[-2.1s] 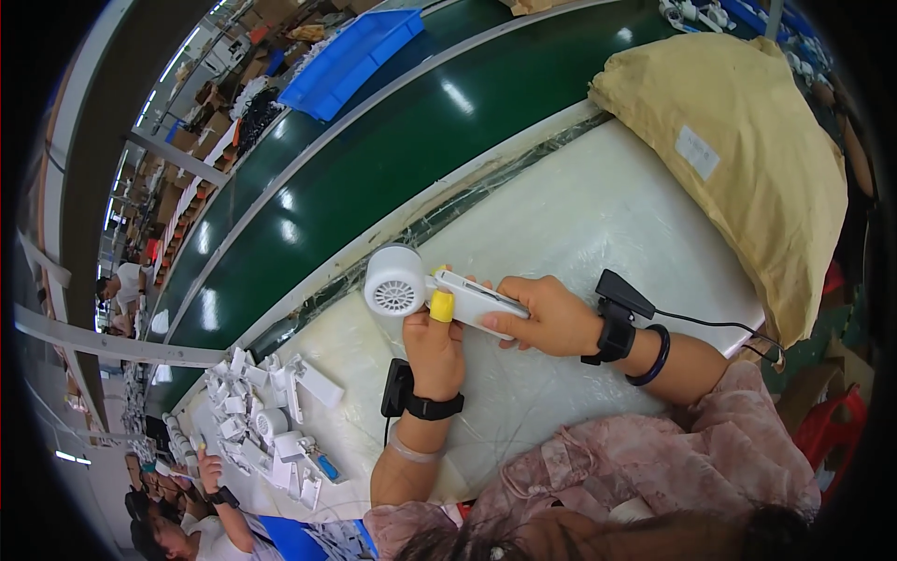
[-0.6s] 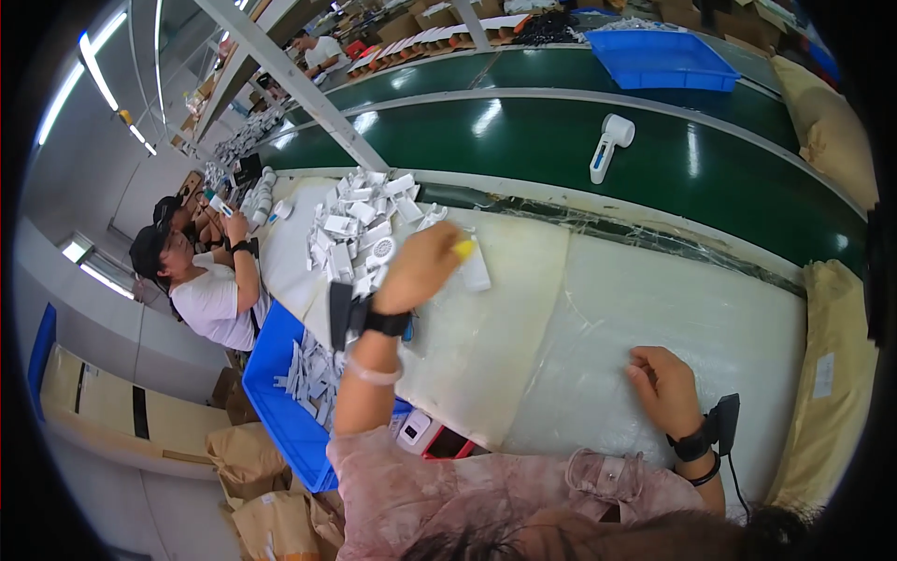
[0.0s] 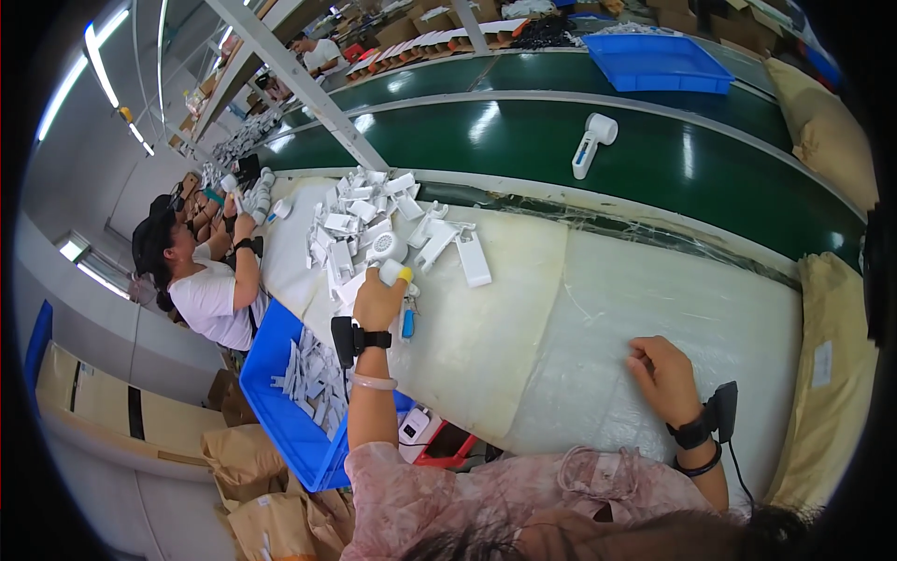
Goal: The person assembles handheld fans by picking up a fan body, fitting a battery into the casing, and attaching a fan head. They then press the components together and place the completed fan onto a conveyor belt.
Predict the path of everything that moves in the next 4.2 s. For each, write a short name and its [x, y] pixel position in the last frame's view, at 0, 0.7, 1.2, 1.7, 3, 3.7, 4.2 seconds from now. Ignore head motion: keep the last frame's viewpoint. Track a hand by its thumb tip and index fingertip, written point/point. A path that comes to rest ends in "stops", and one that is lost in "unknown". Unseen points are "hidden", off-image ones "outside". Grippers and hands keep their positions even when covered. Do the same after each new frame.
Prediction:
open white fan with blue battery: [399, 292] [472, 271] [667, 273] [689, 294] [690, 311] [688, 301] [680, 315]
left hand: [406, 278]/[379, 275] [477, 262]/[456, 241] [639, 237]/[647, 241] [656, 276]/[652, 269] [663, 294]/[667, 314] [649, 274]/[655, 304] [656, 322]/[646, 342]
right hand: [633, 363]/[636, 347] [628, 365]/[633, 348] [662, 333]/[692, 297] [634, 347]/[660, 340] [639, 355]/[659, 338] [695, 333]/[709, 315] [652, 346]/[665, 342]

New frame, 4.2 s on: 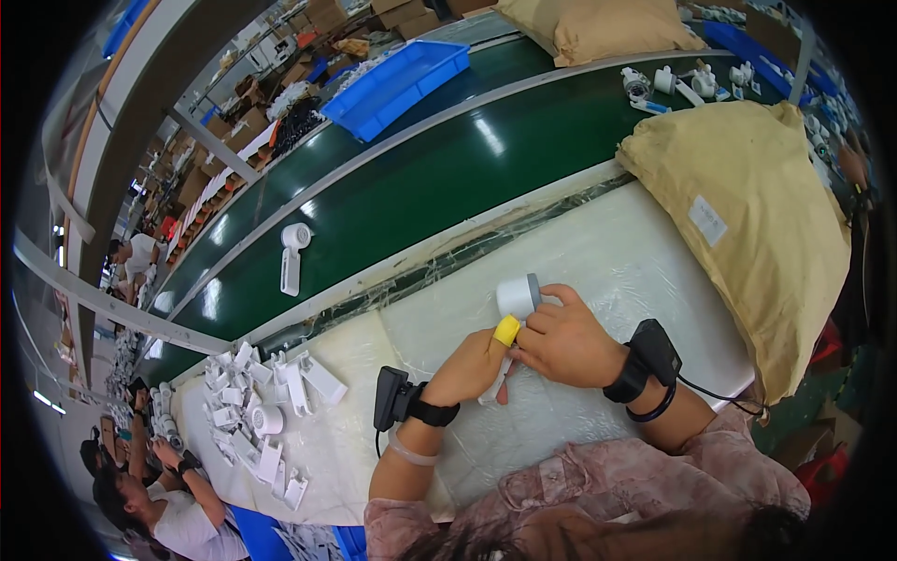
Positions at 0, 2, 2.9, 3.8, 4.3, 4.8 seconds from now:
open white fan with blue battery: [513, 320] [479, 412] [807, 132] [800, 120] [740, 56] [768, 116]
left hand: [504, 334]/[513, 352] outside [364, 378]/[376, 367] [416, 327]/[429, 322] [442, 344]/[454, 340] [429, 345]/[442, 341]
right hand: [516, 357]/[525, 344] [511, 324]/[504, 338] [795, 122]/[795, 110] [763, 97]/[766, 109] [727, 81]/[728, 82] [764, 134]/[755, 120]

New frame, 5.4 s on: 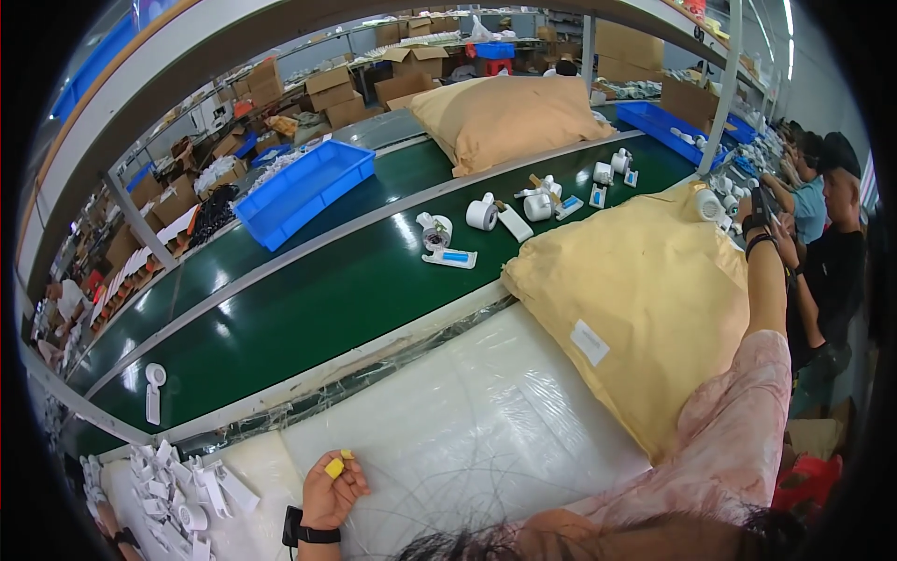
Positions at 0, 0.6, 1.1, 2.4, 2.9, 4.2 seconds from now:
open white fan with blue battery: [442, 241] [442, 241] [375, 283] [383, 456] [390, 462] [381, 460]
left hand: [333, 461]/[347, 457] [343, 457]/[354, 451] [356, 459]/[368, 454] [376, 449]/[388, 438] [370, 443]/[380, 431] [404, 469]/[399, 443]
right hand: [681, 186]/[687, 186] [602, 156]/[604, 153] [429, 280]/[441, 260] [424, 452]/[415, 446] [426, 452]/[422, 461] [422, 458]/[416, 457]

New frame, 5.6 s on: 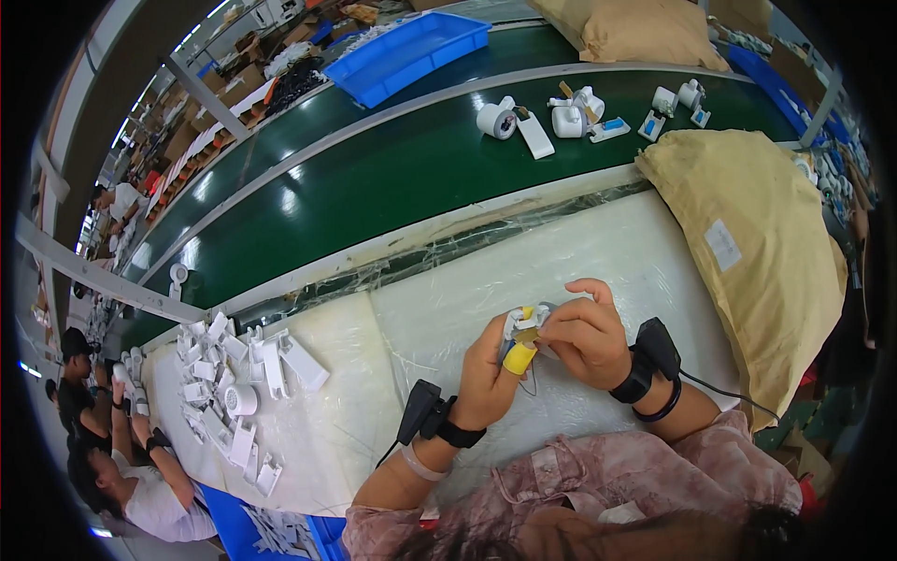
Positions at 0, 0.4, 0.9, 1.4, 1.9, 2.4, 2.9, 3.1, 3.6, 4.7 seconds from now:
open white fan with blue battery: [526, 331] [522, 330] [526, 334] [508, 339] [312, 224] [238, 222] stops
open white fan with blue battery: [512, 125] [512, 125] [512, 125] [512, 125] [512, 125] [447, 136] [420, 151] [403, 204] [439, 270] [473, 277]
left hand: [527, 345]/[527, 313] [527, 342]/[524, 310] [518, 341]/[521, 323] [472, 293]/[508, 307] [332, 221]/[358, 209] [426, 235]/[443, 228] [437, 236]/[451, 228] [435, 233]/[446, 222] [461, 252]/[487, 254] [463, 253]/[473, 231]
right hand: [548, 340]/[546, 337] [551, 339]/[546, 335] [552, 342]/[543, 342] [535, 332]/[545, 284] [513, 242]/[504, 216] [470, 162]/[497, 148] [467, 179]/[480, 176] [471, 247]/[481, 232] [510, 257]/[487, 234] [503, 293]/[507, 285]

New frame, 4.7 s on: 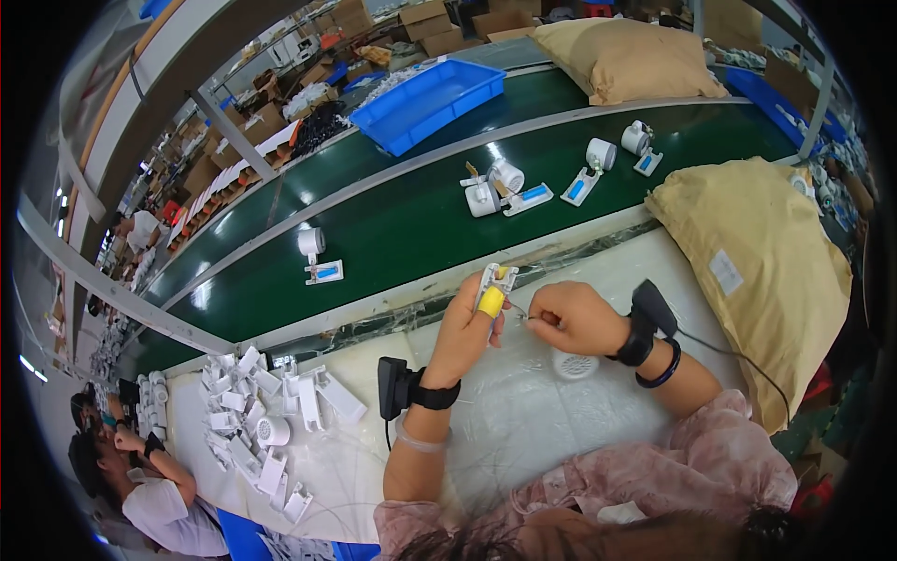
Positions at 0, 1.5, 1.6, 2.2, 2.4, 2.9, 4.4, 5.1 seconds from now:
open white fan with blue battery: [521, 316] [528, 291] [528, 292] [520, 291] [519, 291] [514, 285] [488, 319] [290, 299]
open white fan with blue battery: [484, 196] [484, 196] [484, 196] [484, 196] [484, 196] [484, 196] [484, 196] [369, 242]
left hand: [495, 296]/[503, 276] [521, 320]/[523, 283] [520, 320]/[523, 284] [528, 309]/[525, 283] [528, 309]/[525, 284] [523, 307]/[530, 298] [501, 295]/[500, 282] [364, 286]/[350, 277]
right hand: [532, 330]/[535, 323] [543, 305]/[538, 300] [543, 305]/[539, 299] [543, 305]/[538, 298] [543, 306]/[539, 299] [544, 306]/[538, 299] [525, 300]/[521, 293] [368, 228]/[353, 223]

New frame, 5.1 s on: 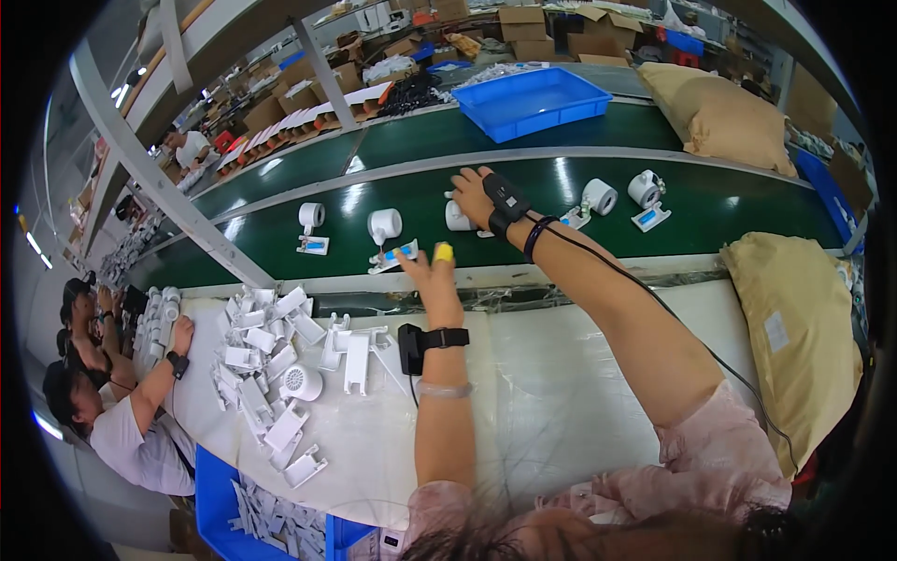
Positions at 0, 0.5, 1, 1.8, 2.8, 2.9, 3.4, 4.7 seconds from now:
open white fan with blue battery: [461, 215] [531, 229] [621, 301] [639, 298] [654, 283] stops
left hand: [446, 256]/[432, 243] [554, 277]/[530, 247] [579, 299]/[581, 286] [586, 297]/[596, 284] [599, 316]/[605, 284] [600, 317]/[605, 285] [605, 315]/[601, 288] [611, 307]/[610, 294]
right hand: [461, 201]/[448, 191] [545, 231]/[544, 229] [619, 292]/[604, 278] [620, 303]/[627, 296] [618, 309]/[621, 298] stops

